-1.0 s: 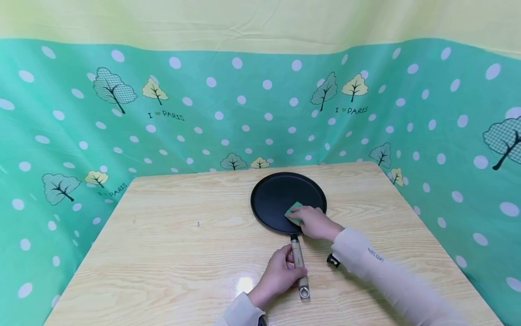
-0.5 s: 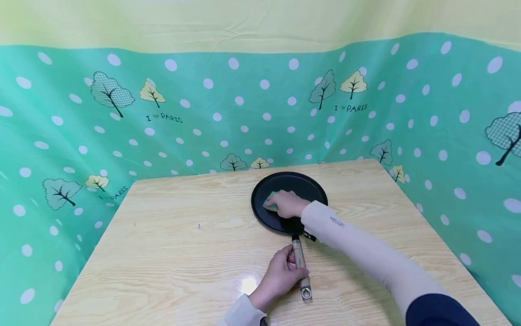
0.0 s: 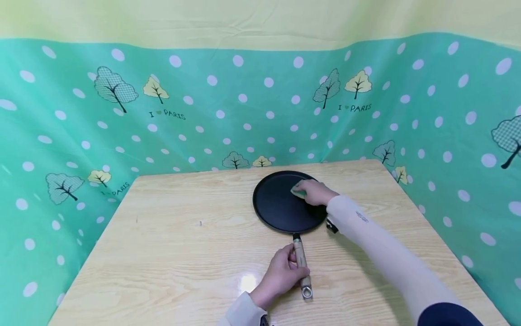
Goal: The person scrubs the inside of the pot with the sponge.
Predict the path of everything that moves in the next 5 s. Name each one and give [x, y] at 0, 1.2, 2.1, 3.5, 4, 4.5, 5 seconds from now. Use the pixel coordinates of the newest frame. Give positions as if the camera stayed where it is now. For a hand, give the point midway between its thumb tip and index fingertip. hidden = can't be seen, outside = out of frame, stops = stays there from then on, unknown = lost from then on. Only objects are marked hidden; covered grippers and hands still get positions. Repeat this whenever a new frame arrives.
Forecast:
green sponge: [300, 190] [283, 206] [294, 209] [287, 205] [298, 194] [295, 211] [275, 203]
right hand: [297, 193] [280, 211] [288, 214] [282, 210] [293, 198] [290, 216] [270, 208]

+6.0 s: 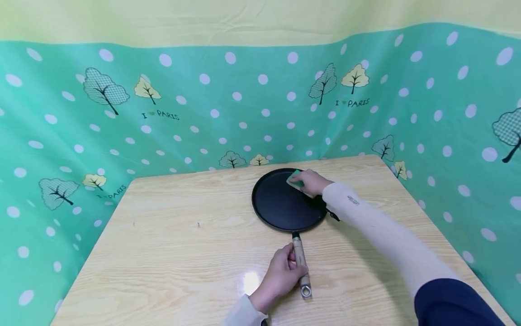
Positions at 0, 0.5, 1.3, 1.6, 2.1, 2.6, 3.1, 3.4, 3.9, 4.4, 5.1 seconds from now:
green sponge: [298, 181] [302, 197] [276, 217] [270, 214] [265, 189] [298, 182] [298, 202] [286, 211] [263, 203] [274, 182] [301, 196]
right hand: [292, 184] [299, 203] [275, 225] [268, 221] [262, 192] [293, 185] [297, 208] [285, 219] [261, 209] [273, 186] [298, 203]

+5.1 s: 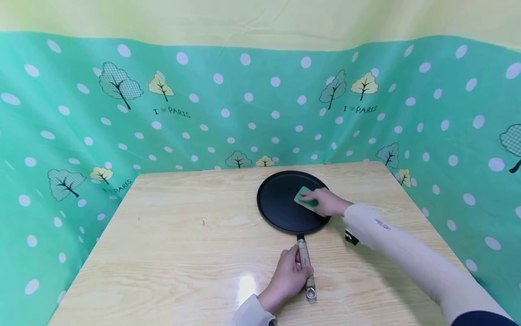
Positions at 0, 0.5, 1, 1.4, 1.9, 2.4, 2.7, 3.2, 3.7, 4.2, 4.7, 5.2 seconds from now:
green sponge: [307, 198] [286, 216] [269, 199] [276, 187] [304, 184] [305, 204] [288, 212] [270, 194] [294, 183] [315, 197] [289, 213] [273, 195]
right hand: [304, 204] [285, 225] [266, 204] [274, 191] [301, 188] [301, 210] [284, 218] [266, 197] [290, 184] [309, 198] [286, 219] [270, 198]

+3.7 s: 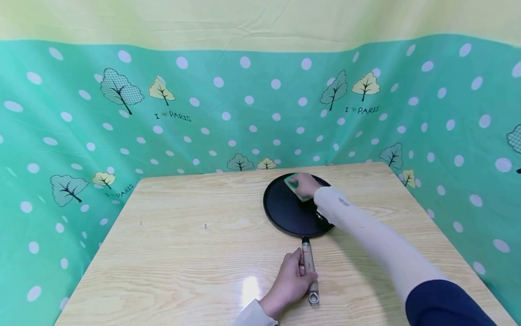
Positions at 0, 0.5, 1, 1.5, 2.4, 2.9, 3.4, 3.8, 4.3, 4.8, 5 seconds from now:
green sponge: [296, 185] [317, 199] [291, 215] [275, 197] [317, 196] [303, 213] [277, 205] [284, 188] [315, 191] [307, 211] [292, 214]
right hand: [292, 186] [311, 200] [288, 222] [272, 201] [312, 198] [300, 219] [272, 208] [280, 189] [310, 192] [303, 217] [288, 221]

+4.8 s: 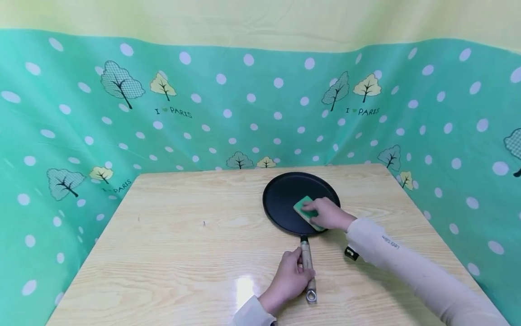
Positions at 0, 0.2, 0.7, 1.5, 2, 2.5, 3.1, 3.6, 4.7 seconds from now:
green sponge: [307, 210] [292, 213] [276, 197] [315, 190] [306, 209] [277, 207] [287, 184] [315, 190] [273, 203]
right hand: [303, 216] [288, 220] [271, 200] [309, 191] [303, 213] [272, 212] [282, 184] [310, 190] [268, 207]

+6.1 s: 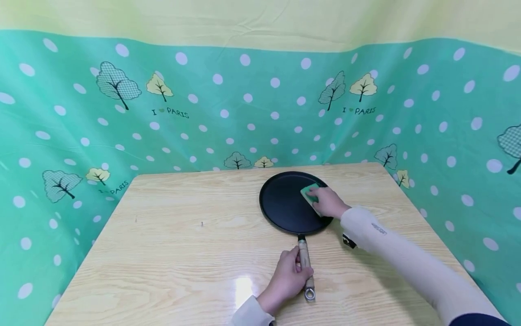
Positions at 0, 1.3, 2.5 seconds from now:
green sponge: [313, 197] [272, 204] [320, 179]
right hand: [307, 197] [264, 209] [312, 180]

